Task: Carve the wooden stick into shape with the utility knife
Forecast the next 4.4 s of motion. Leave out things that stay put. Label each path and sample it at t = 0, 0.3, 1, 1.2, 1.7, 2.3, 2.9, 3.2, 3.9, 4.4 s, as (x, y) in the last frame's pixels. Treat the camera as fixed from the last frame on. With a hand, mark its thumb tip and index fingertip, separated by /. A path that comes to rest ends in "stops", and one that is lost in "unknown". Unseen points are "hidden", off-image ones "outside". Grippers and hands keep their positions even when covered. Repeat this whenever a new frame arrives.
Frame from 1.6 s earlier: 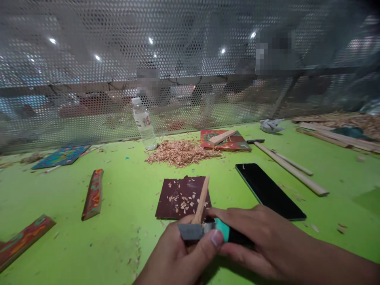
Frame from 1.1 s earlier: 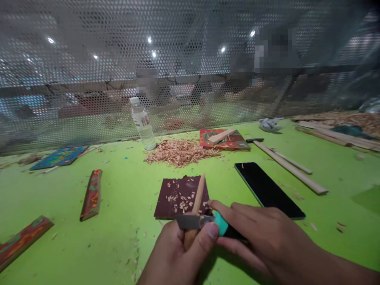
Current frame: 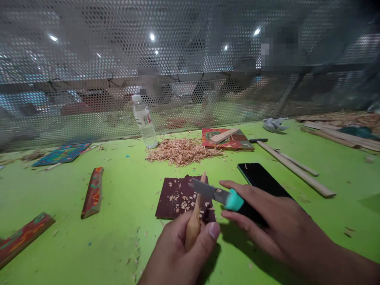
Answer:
teal and black utility knife: (233, 201) (233, 192) (227, 206) (225, 207) (222, 228) (220, 230) (220, 230) (221, 227) (220, 228) (221, 222)
left hand: (222, 223)/(221, 228) (226, 224)/(223, 225) (220, 227)/(216, 229) (221, 225)/(219, 223) (229, 239)/(231, 229) (218, 227)/(218, 221) (219, 223)/(219, 233) (225, 223)/(226, 237) (225, 227)/(230, 225) (223, 221)/(223, 240)
right hand: (228, 212)/(216, 190) (228, 197)/(214, 208) (220, 214)/(219, 212) (218, 217)/(224, 225) (220, 245)/(224, 246) (217, 248)/(215, 240) (217, 242)/(209, 222) (220, 246)/(210, 216) (219, 248)/(213, 236) (222, 238)/(212, 211)

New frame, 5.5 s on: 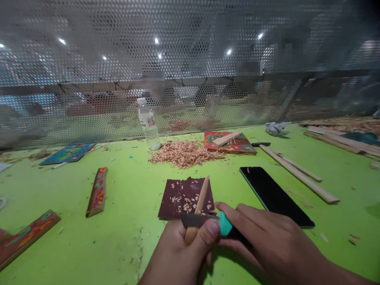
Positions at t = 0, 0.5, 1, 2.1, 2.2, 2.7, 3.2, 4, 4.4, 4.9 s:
tapered wooden stick: (194, 224) (195, 225) (196, 225) (192, 225) (193, 224) (193, 223) (193, 225) (195, 235) stops
teal and black utility knife: (224, 224) (232, 204) (227, 215) (232, 200) (231, 203) (223, 225) (236, 201) (235, 197) stops
left hand: (220, 217)/(205, 258) (220, 225)/(219, 234) (224, 231)/(220, 240) (217, 217)/(206, 251) (220, 223)/(210, 245) (217, 219)/(210, 246) (217, 216)/(200, 256) (202, 205)/(205, 230) (200, 207)/(204, 235) (203, 204)/(201, 236)
right hand: (224, 237)/(215, 211) (227, 215)/(223, 209) (224, 224)/(226, 235) (232, 213)/(222, 194) (229, 214)/(219, 195) (222, 238)/(210, 213) (233, 212)/(226, 189) (228, 205)/(220, 208) (225, 205)/(223, 213) (226, 205)/(224, 215)

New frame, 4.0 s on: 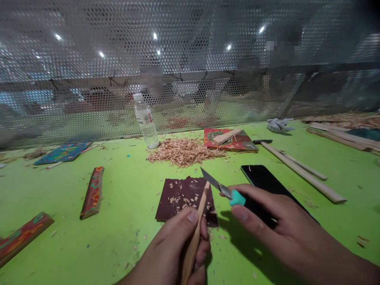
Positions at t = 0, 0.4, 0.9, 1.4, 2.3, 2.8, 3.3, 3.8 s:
tapered wooden stick: (194, 240) (191, 240) (191, 239) (194, 241) (194, 233) (194, 230) stops
teal and black utility knife: (237, 199) (235, 199) (235, 198) (231, 203) (226, 227) (229, 210) (226, 224) (227, 211)
left hand: (201, 207)/(205, 233) (199, 209)/(203, 239) (203, 206)/(200, 241) (206, 220)/(204, 236) (223, 225)/(212, 248) (224, 227)/(218, 235) (223, 218)/(213, 245) (221, 225)/(220, 237)
right hand: (230, 208)/(221, 210) (226, 207)/(224, 215) (227, 208)/(225, 217) (227, 212)/(215, 201) (226, 243)/(213, 217) (228, 222)/(216, 201) (221, 238)/(210, 216) (225, 224)/(214, 202)

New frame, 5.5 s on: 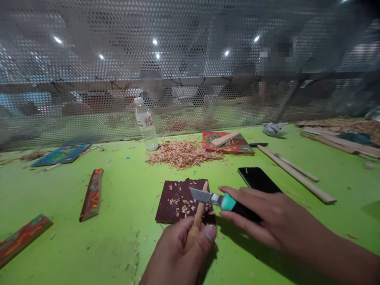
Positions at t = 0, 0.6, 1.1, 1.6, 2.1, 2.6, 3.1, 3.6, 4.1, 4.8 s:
tapered wooden stick: (195, 230) (195, 231) (195, 231) (196, 229) (196, 235) (194, 241) (193, 235) (192, 239) (192, 237) (193, 235)
teal and black utility knife: hidden (222, 222) (224, 222) (237, 191) (236, 191) (236, 192) (225, 212) (224, 231) (225, 228) (229, 211)
left hand: (218, 225)/(221, 236) (217, 221)/(222, 237) (216, 221)/(225, 232) (214, 222)/(215, 238) (205, 208)/(210, 273) (196, 207)/(210, 265) (206, 214)/(207, 245) (230, 228)/(240, 238) (228, 221)/(235, 237) (226, 222)/(223, 241)

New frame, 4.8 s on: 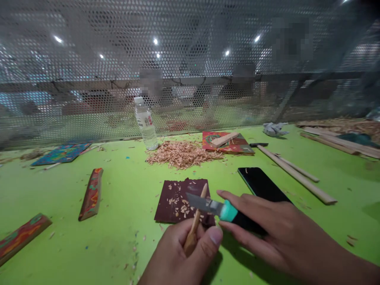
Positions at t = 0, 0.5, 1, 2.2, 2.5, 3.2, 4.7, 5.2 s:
teal and black utility knife: (228, 211) (224, 225) (243, 198) (224, 227) (225, 223) (229, 201) (224, 225) (235, 203)
left hand: (225, 223)/(222, 242) (226, 221)/(229, 248) (219, 221)/(224, 233) (222, 230)/(222, 253) (218, 222)/(230, 247) (214, 222)/(217, 230) (221, 219)/(214, 245) (220, 218)/(214, 240)
right hand: (228, 222)/(213, 198) (226, 235)/(210, 207) (237, 208)/(225, 187) (223, 241)/(208, 215) (227, 233)/(212, 205) (227, 209)/(216, 189) (223, 238)/(209, 211) (231, 213)/(221, 188)

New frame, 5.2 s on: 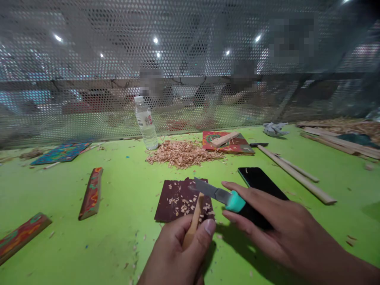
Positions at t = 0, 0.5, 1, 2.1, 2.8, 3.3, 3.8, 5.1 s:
tapered wooden stick: (192, 230) (183, 236) (182, 236) (189, 237) (189, 236) (189, 235) (191, 240) (191, 239)
teal and black utility knife: (235, 203) (230, 198) (226, 204) (223, 227) (224, 226) (226, 217) (222, 230) (228, 202)
left hand: (220, 218)/(214, 239) (191, 203)/(193, 248) (191, 209)/(190, 253) (221, 228)/(210, 251) (218, 220)/(206, 262) (213, 215)/(208, 259) (229, 226)/(229, 238) (201, 211)/(206, 235)
right hand: (231, 213)/(221, 187) (223, 204)/(229, 223) (222, 211)/(231, 229) (221, 241)/(206, 217) (226, 237)/(211, 207) (228, 230)/(215, 197) (221, 243)/(206, 214) (223, 212)/(215, 209)

